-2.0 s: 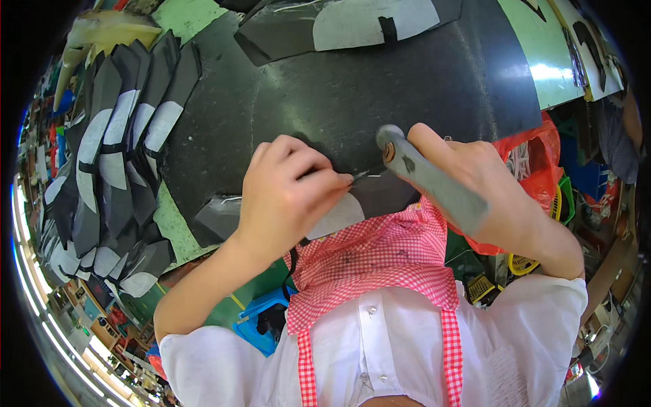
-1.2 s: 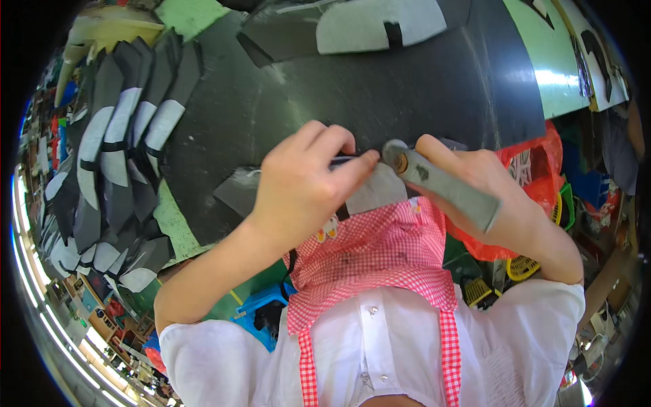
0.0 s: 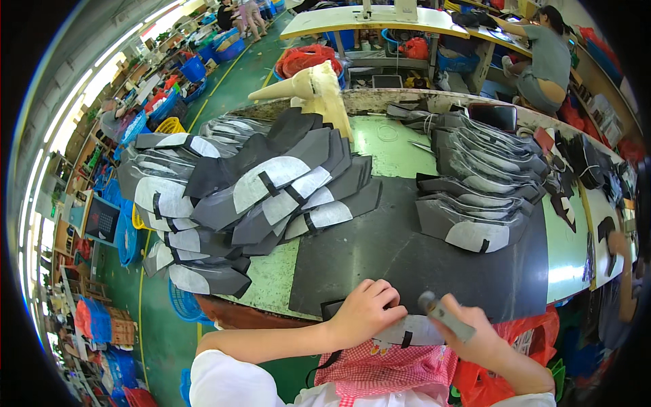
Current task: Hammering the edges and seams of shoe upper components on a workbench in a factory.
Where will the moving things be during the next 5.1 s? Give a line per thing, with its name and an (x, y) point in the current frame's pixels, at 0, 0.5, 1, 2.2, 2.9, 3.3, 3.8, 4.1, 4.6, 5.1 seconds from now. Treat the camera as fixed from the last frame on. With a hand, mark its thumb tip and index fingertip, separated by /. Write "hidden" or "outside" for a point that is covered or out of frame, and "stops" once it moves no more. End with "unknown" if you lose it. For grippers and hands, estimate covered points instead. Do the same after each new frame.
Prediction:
metal hammer with wooden handle: (446, 316) (415, 324) (469, 301) (434, 328) (430, 324) (525, 234) (515, 222) (502, 243) (520, 221) (470, 301)
black shoe upper piece with white patch: (407, 328) (402, 331) (439, 312) (453, 315) (455, 313) (456, 284) (256, 170) stops
black shoe upper piece with white patch: (473, 233) (473, 233) (473, 233) (473, 233) (473, 233) (473, 233) (479, 245) (461, 257) (426, 323) (394, 325)
left hand: (396, 319)/(402, 313) (378, 316)/(385, 309) (414, 308)/(414, 301) (390, 314)/(400, 308) (391, 318)/(403, 311) (406, 269)/(437, 251) (469, 228)/(481, 225) (485, 225)/(482, 224) (450, 310)/(439, 291) (420, 322)/(421, 310)
right hand: (430, 325)/(435, 316) (418, 341)/(416, 318) (449, 313)/(460, 302) (427, 333)/(432, 320) (428, 333)/(429, 311) (504, 245)/(509, 233) (498, 243)/(508, 219) (489, 258)/(497, 238) (512, 228)/(509, 218) (449, 317)/(459, 292)

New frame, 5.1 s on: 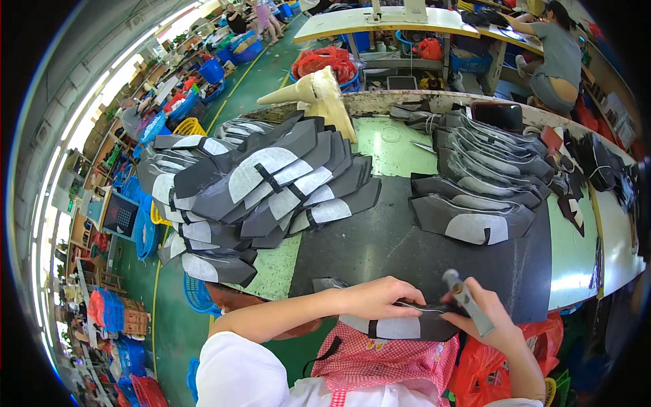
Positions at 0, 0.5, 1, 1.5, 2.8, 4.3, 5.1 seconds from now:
metal hammer with wooden handle: (468, 302) (489, 332) (494, 327) (476, 325) (464, 321) (465, 300) (455, 299)
black shoe upper piece with white patch: (389, 321) (392, 305) (405, 313) (402, 310) (395, 315) (429, 298) (422, 300)
left hand: (415, 319)/(418, 308) (418, 315)/(448, 303) (432, 313)/(441, 305) (422, 311)/(433, 308) (391, 311)/(398, 298) (414, 331)/(403, 325) (397, 315)/(383, 317)
right hand: (446, 317)/(456, 293) (467, 339)/(479, 328) (471, 332)/(486, 313) (460, 324)/(466, 313) (440, 330)/(445, 315) (427, 320)/(444, 289) (421, 327)/(439, 307)

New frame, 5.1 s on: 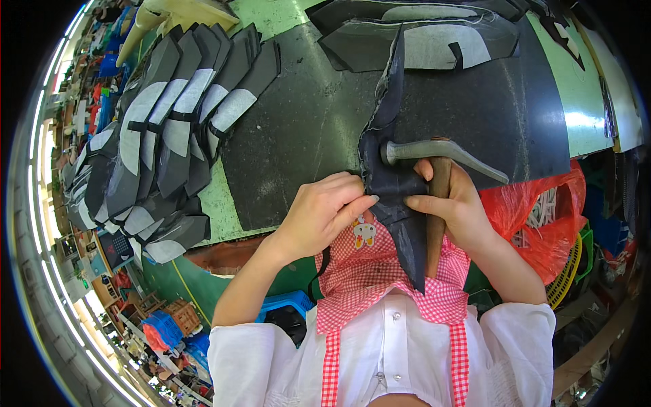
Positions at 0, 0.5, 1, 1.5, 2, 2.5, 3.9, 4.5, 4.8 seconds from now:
metal hammer with wooden handle: (441, 158) (448, 155) (461, 153) (477, 143) (483, 137) (480, 135) (461, 236) (459, 239) (461, 229)
black shoe upper piece with white patch: (392, 173) (396, 167) (399, 168) (418, 153) (433, 148) (427, 147) (383, 202) (386, 203) (380, 198)
left hand: (370, 202)/(355, 208) (379, 193)/(366, 212) (383, 202)/(376, 205) (411, 180)/(387, 187) (413, 163)/(394, 181) (397, 158)/(389, 176) (405, 164)/(406, 160) (410, 181)/(411, 178) (391, 163)/(392, 152)
right hand: (407, 208)/(422, 173) (421, 205)/(426, 172) (432, 201)/(435, 165) (438, 180)/(451, 155) (442, 171)/(455, 150) (438, 169)/(453, 149) (457, 242)/(457, 215) (456, 236)/(457, 217) (453, 234)/(455, 211)

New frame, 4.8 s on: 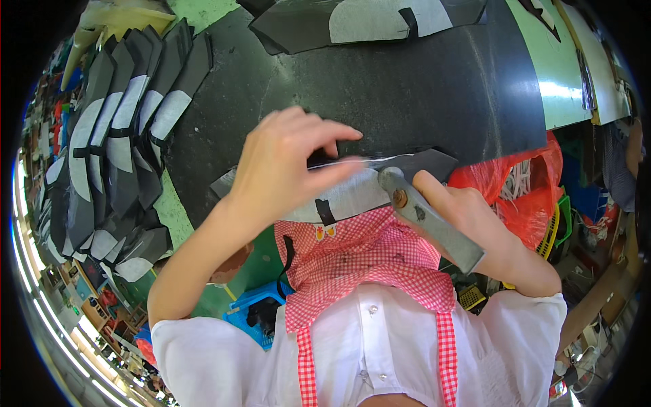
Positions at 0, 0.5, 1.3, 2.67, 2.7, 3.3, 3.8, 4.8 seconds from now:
metal hammer with wooden handle: (427, 217) (430, 187) (422, 194) (340, 197) (333, 207) (431, 177) (418, 169) (383, 198)
black shoe upper piece with white patch: (334, 191) (331, 192) (332, 195) (316, 212) (314, 212) (400, 185) (405, 187) (415, 174)
left hand: (342, 151)/(342, 139) (347, 178)/(362, 162) (332, 184)/(340, 169) (267, 207)/(269, 195) (267, 208)/(269, 197) (358, 176)/(354, 165) (323, 184)/(329, 175) (315, 185)/(322, 175)
right hand: (419, 223)/(419, 198) (410, 191)/(410, 170) (395, 203)/(388, 171) (337, 215)/(321, 186) (333, 215)/(318, 187) (400, 191)/(400, 171) (389, 182)/(390, 159) (376, 211)/(365, 177)

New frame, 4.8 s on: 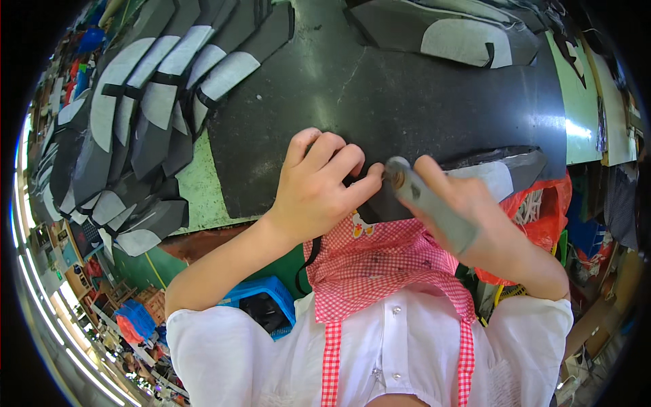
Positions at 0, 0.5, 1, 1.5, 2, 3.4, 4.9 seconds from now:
metal hammer with wooden handle: (428, 202) (541, 57) (460, 4) outside (487, 201) (483, 183) (516, 187)
black shoe upper piece with white patch: (458, 185) (415, 107) (124, 86) stops
black shoe upper piece with white patch: (454, 41) (454, 41) (440, 48) (520, 184) (370, 192) (376, 201) (407, 188)
left hand: (361, 182)/(374, 173) (318, 105)/(366, 59) (412, 62)/(410, 16) (528, 210)/(515, 173) (369, 175)/(391, 138) (397, 180)/(413, 171) (400, 175)/(411, 161)
right hand: (418, 215)/(416, 181) (508, 60)/(513, 41) (445, 17)/outside (444, 1)/outside (473, 211)/(479, 187) (457, 187)/(462, 169) (486, 182)/(493, 170)

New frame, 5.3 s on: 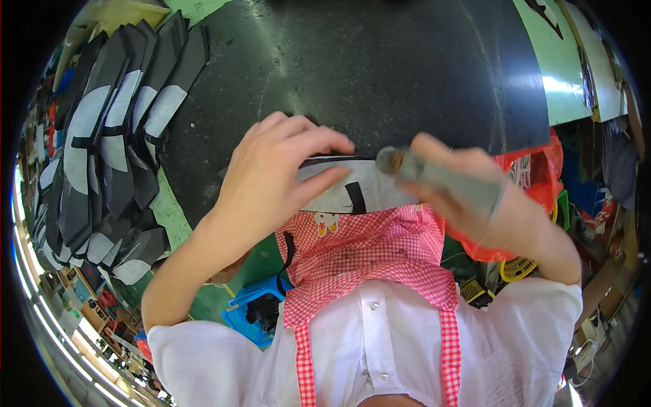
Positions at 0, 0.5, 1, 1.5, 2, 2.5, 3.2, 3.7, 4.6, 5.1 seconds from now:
metal hammer with wooden handle: (439, 179) (389, 205) (355, 201) (344, 176) (435, 173) (409, 165) (400, 168) (389, 134) outside hidden
black shoe upper piece with white patch: (348, 188) (339, 202) (338, 204) (342, 201) (414, 172) (407, 173) (417, 158) (421, 155) (83, 155) hidden
black shoe upper piece with white patch: outside outside outside outside outside outside outside outside outside (366, 195)
left hand: (334, 175)/(342, 154) (303, 191)/(310, 175) (279, 199)/(283, 183) (269, 194)/(261, 183) (335, 170)/(341, 159) (310, 178)/(312, 167) (313, 184)/(317, 173) (370, 215)/(372, 209) (347, 3)/outside (359, 190)/(337, 160)
right hand: (420, 202)/(417, 166) (389, 216)/(380, 182) (350, 209)/(342, 182) (329, 184)/(333, 165) (398, 185)/(397, 162) (378, 185)/(382, 162) (371, 178)/(369, 161) (356, 166)/(356, 155) outside unknown

